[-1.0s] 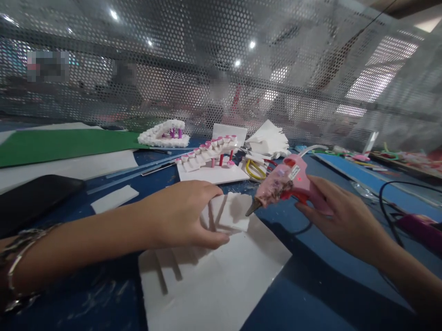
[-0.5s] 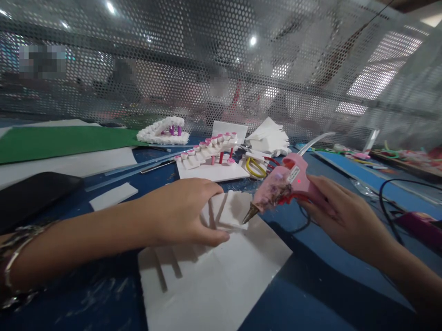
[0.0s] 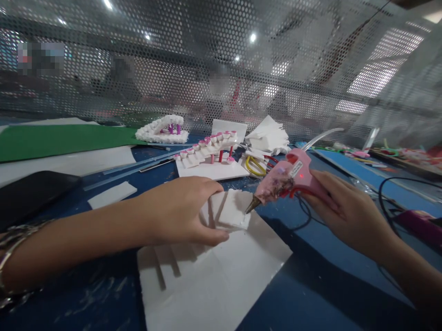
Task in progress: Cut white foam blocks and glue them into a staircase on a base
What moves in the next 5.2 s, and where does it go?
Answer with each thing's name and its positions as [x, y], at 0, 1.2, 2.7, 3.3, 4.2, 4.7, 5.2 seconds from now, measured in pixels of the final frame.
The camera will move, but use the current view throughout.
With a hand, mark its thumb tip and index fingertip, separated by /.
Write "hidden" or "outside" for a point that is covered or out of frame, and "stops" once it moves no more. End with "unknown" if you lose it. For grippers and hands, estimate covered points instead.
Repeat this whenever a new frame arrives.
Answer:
pink hot glue gun: [288, 177] [293, 170] [290, 177] [298, 167] [296, 183] [328, 200] [328, 200]
small white foam rectangle: [112, 195] [112, 195] [112, 195] [112, 195] [144, 208] [170, 218] hidden
right hand: [304, 192]/[299, 180] [302, 190]/[305, 182] [304, 194]/[301, 181] [305, 185]/[305, 170] [298, 193]/[305, 195] [346, 183]/[332, 157] unknown

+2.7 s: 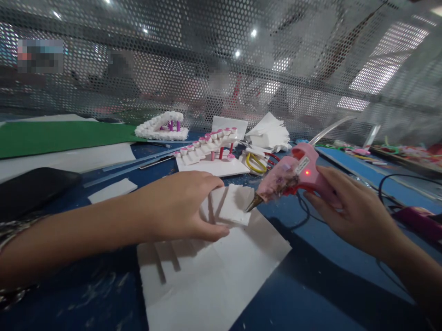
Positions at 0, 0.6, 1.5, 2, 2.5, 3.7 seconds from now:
pink hot glue gun: [291, 173] [300, 163] [297, 180] [330, 195] [330, 195] hidden
small white foam rectangle: [113, 191] [113, 191] [144, 203] [169, 213] hidden [283, 197]
right hand: [305, 190]/[303, 177] [307, 182]/[306, 166] [298, 190]/[306, 192] [350, 177]/[335, 152] unknown

